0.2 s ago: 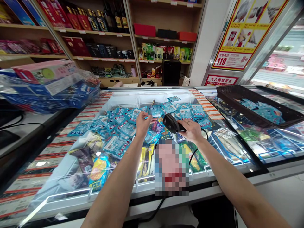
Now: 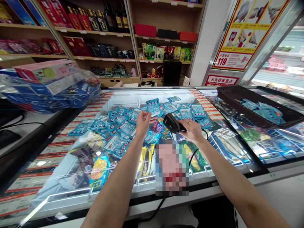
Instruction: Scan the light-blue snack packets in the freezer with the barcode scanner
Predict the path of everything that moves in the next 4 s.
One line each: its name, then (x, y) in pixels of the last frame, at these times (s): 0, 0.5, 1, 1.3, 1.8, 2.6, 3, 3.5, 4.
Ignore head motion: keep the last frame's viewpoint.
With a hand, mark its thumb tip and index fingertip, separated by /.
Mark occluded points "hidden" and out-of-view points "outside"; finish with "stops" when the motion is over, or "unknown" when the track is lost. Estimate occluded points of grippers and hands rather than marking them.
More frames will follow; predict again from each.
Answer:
black handheld barcode scanner: (173, 124) (172, 123) (172, 124) (173, 124) (180, 118) (181, 122) (191, 122) (191, 120) (189, 122)
light-blue snack packet: (153, 107) (152, 107) (154, 109) (155, 109) (143, 111) hidden hidden hidden hidden
left hand: (152, 114)/(150, 114) (154, 114)/(150, 115) (155, 116)/(152, 115) (156, 115)/(153, 114) (138, 113)/(136, 110) (131, 124)/(130, 115) (136, 122)/(140, 114) (168, 112)/(164, 108) (163, 115)/(161, 108)
right hand: (180, 129)/(178, 122) (180, 130)/(178, 121) (179, 130)/(178, 122) (179, 129)/(179, 122) (185, 125)/(186, 118) (189, 129)/(187, 120) (198, 129)/(198, 121) (198, 128)/(197, 119) (196, 129)/(195, 120)

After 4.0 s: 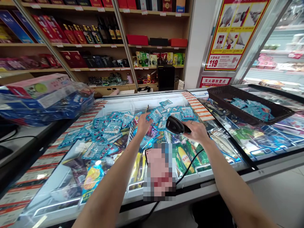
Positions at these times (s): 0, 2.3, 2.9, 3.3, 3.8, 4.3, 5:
black handheld barcode scanner: (176, 125) (173, 127) (177, 125) (180, 122) (191, 114) (185, 114) (165, 115)
light-blue snack packet: (155, 117) (138, 123) hidden hidden hidden hidden hidden
left hand: (152, 120)/(150, 113) (133, 123)/(129, 116) (141, 127)/(145, 126) (143, 127)/(146, 122) (150, 128)/(152, 121) (167, 128)/(168, 117) (153, 133)/(155, 123)
right hand: (183, 132)/(181, 123) (181, 134)/(178, 124) (183, 132)/(182, 124) (186, 129)/(186, 122) (194, 123)/(197, 115) (188, 122)/(189, 117) (169, 123)/(170, 121)

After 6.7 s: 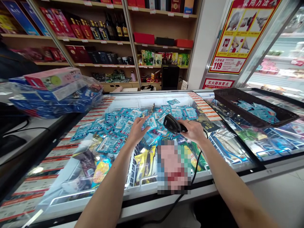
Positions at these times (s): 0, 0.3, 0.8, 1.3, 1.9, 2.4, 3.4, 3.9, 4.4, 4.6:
black handheld barcode scanner: (173, 125) (170, 127) (168, 128) (167, 128) (172, 124) (177, 119) (177, 118) (177, 118) (175, 121) (172, 123)
light-blue snack packet: (151, 123) (150, 122) (152, 120) (152, 120) (124, 118) hidden hidden hidden hidden hidden
light-blue snack packet: hidden hidden hidden hidden hidden hidden (165, 122) (164, 120) (148, 118) (149, 118)
left hand: (149, 127)/(149, 116) (148, 124)/(148, 113) (147, 124)/(149, 112) (147, 124)/(149, 112) (128, 122)/(125, 114) (132, 125)/(137, 122) (152, 125)/(150, 121) (167, 126)/(159, 119) (151, 123)/(141, 115) (151, 123)/(145, 120)
right hand: (181, 130)/(178, 122) (178, 132)/(175, 125) (176, 133)/(174, 126) (175, 133)/(173, 126) (179, 130)/(178, 123) (183, 126)/(183, 118) (183, 124)/(183, 117) (183, 125)/(183, 117) (182, 126)/(180, 119) (180, 128)/(178, 120)

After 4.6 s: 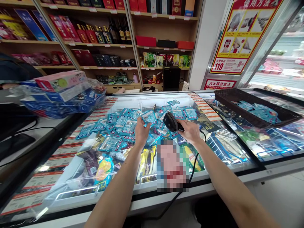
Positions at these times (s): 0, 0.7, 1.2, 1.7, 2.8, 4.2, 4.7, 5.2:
black handheld barcode scanner: (171, 123) (165, 127) (164, 127) (164, 129) (166, 128) (169, 123) stops
left hand: (151, 123)/(146, 120) (149, 123)/(144, 120) (148, 123)/(147, 123) (147, 123)/(147, 124) (145, 121)/(144, 122) (159, 127)/(153, 125) (159, 128)/(154, 123) (161, 129)/(158, 123)
right hand: (179, 128)/(177, 121) (172, 133)/(171, 125) (171, 133)/(170, 125) (171, 134)/(169, 127) (173, 132)/(171, 125) (176, 129)/(175, 122) stops

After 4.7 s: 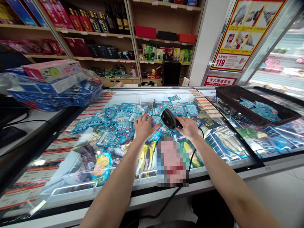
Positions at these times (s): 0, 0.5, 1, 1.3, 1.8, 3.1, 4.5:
light-blue snack packet: hidden hidden (158, 120) (154, 115) (151, 114) hidden (122, 116)
left hand: (160, 123)/(154, 118) (162, 124)/(158, 118) (157, 121)/(158, 120) (149, 115)/(149, 113) (149, 116)/(144, 109) unknown

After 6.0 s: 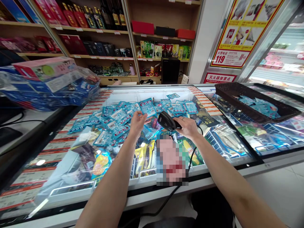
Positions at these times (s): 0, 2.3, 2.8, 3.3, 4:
black handheld barcode scanner: (168, 122) (174, 114) (173, 115) (169, 119) (168, 122)
light-blue snack packet: hidden (156, 117) (149, 113) (152, 113) (152, 113)
left hand: (148, 115)/(143, 114) (156, 117)/(148, 110) (149, 114)/(143, 110) (152, 116)/(143, 106) (150, 116)/(144, 107)
right hand: (175, 126)/(174, 120) (179, 120)/(180, 114) (179, 121)/(179, 114) (177, 124)/(175, 117) (174, 127)/(173, 120)

